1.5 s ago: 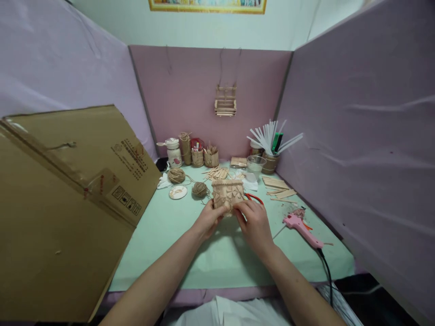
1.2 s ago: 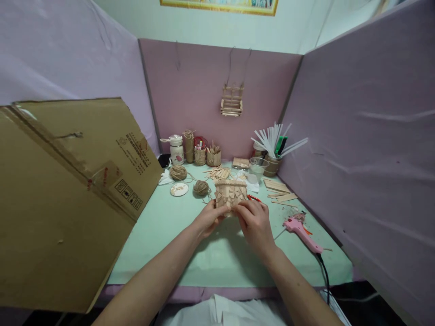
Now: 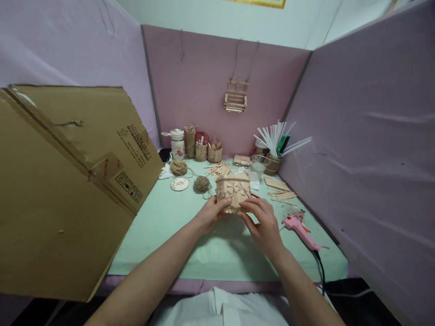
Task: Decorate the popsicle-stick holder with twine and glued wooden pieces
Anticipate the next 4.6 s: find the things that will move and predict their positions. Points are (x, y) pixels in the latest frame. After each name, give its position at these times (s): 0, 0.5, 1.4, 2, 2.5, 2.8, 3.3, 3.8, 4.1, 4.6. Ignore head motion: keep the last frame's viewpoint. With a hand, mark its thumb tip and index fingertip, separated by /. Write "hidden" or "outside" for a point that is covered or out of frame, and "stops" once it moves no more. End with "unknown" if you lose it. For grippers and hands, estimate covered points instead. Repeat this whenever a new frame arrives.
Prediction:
popsicle-stick holder: (233, 193) (233, 194) (233, 198) (233, 203) (233, 205) (235, 205) (229, 199) stops
pink glue gun: (298, 229) (298, 229) (298, 229) (298, 229) (298, 229) (298, 229) (295, 224) (295, 220) (266, 234) (259, 231)
left hand: (232, 198)/(230, 195) (233, 201)/(229, 196) (233, 199)/(231, 198) (236, 204)/(223, 188) (237, 203)/(223, 192) (237, 202)/(223, 192) (230, 195)/(213, 187) stops
right hand: (241, 210)/(239, 205) (240, 203)/(237, 205) (240, 202)/(238, 204) (241, 206)/(239, 208) (243, 205)/(242, 206) (247, 206)/(247, 204) (291, 228)/(299, 224) (296, 227)/(285, 225) (271, 244)/(259, 244) (262, 239)/(258, 246)

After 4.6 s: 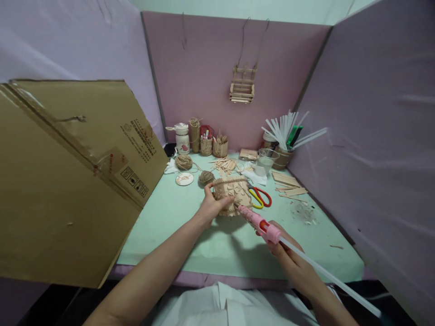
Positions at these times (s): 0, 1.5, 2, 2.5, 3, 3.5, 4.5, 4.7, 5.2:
pink glue gun: (265, 228) (268, 228) (275, 225) (275, 224) (275, 223) (275, 223) (302, 235) stops
right hand: (268, 237)/(263, 243) (270, 238)/(257, 232) (278, 232)/(265, 237) (278, 231)/(266, 239) (278, 231)/(267, 239) (277, 232)/(270, 241) (261, 211)/(258, 206) (245, 204)/(244, 204) (244, 205)/(245, 209)

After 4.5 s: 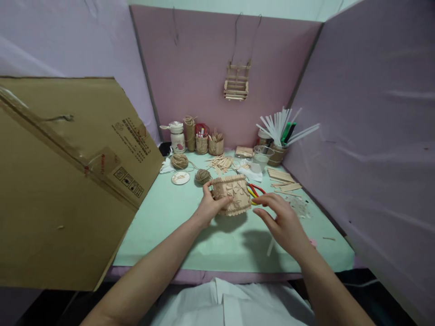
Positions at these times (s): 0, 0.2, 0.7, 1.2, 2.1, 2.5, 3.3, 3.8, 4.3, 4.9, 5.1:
right hand: (256, 207)/(254, 203) (241, 201)/(240, 201) (240, 202)/(241, 206) (241, 202)/(242, 208) (238, 203)/(241, 207) (238, 198)/(242, 205) (237, 201)/(236, 205) (237, 202)/(236, 205) (239, 205)/(235, 205) (235, 205)/(233, 205) (238, 205)/(232, 204)

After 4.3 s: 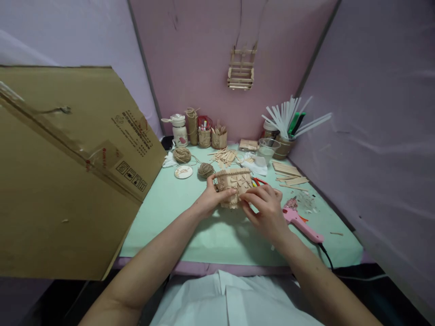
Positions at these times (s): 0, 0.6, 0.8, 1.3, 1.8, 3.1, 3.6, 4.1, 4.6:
popsicle-stick holder: (235, 188) (235, 189) (235, 188) (235, 188) (235, 189) (236, 188) (236, 188) (238, 189) (247, 182)
strand of jute twine: (238, 193) (237, 194) (235, 194) (236, 195) (235, 193) (237, 194) (237, 194) (234, 196) (225, 190)
left hand: (237, 189)/(221, 174) (237, 190)/(220, 175) (236, 190)/(220, 175) (236, 190)/(220, 175) (235, 189)/(221, 176) (236, 192)/(221, 174) (235, 192)/(222, 174) (238, 193)/(225, 173) (220, 186)/(216, 176)
right hand: (243, 199)/(239, 199) (239, 199)/(237, 199) (242, 200)/(235, 198) (250, 207)/(240, 201) (259, 205)/(251, 200) (246, 208)/(241, 198) (246, 209)/(240, 200) (248, 205)/(247, 166) (253, 197)/(258, 161)

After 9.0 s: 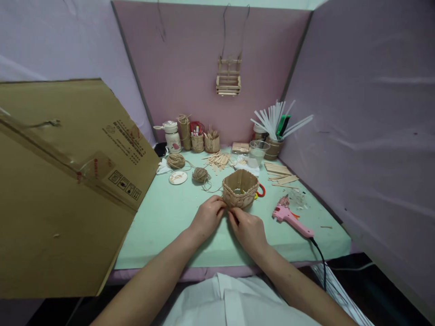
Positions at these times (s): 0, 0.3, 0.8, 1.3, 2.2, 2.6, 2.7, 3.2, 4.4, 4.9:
red and yellow scissors: (260, 191) (260, 191) (260, 191) (260, 191) (260, 191) (260, 191) (260, 191) (260, 191) hidden (273, 185)
left hand: (223, 208)/(228, 210) (224, 208)/(225, 205) (227, 206)/(218, 196) (226, 203)/(225, 201) (224, 202)/(224, 200) (227, 201)/(222, 200) (227, 202)/(221, 201) (225, 205)/(221, 189) (227, 214)/(229, 215) (227, 212)/(229, 214)
right hand: (231, 211)/(229, 212) (230, 211)/(230, 215) (231, 211)/(230, 215) (230, 212)/(230, 215) (231, 215)/(229, 214) (234, 219)/(230, 216) (236, 220)/(232, 217) (234, 221)/(230, 221) (250, 189)/(252, 187) (282, 193)/(284, 191)

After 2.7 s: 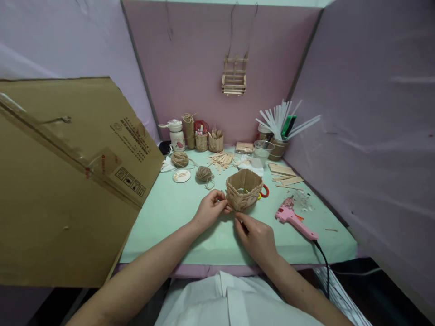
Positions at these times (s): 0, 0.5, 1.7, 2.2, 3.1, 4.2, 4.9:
red and yellow scissors: (264, 191) (264, 191) hidden (277, 185) (265, 250) (277, 260) (263, 177)
strand of jute twine: (230, 207) (231, 213) (232, 212) (232, 211) (234, 210) (215, 192) (206, 189)
left hand: (230, 201)/(225, 200) (228, 204)/(224, 188) (231, 213)/(233, 214) (230, 211)/(233, 213) (231, 211)/(233, 212) (211, 203)/(215, 204) (244, 213)/(230, 180)
right hand: (239, 219)/(235, 217) (237, 221)/(233, 221) (253, 189)/(255, 187) (286, 194)/(288, 192) (260, 246)/(272, 271) (270, 269)/(286, 277) (261, 181)/(263, 181)

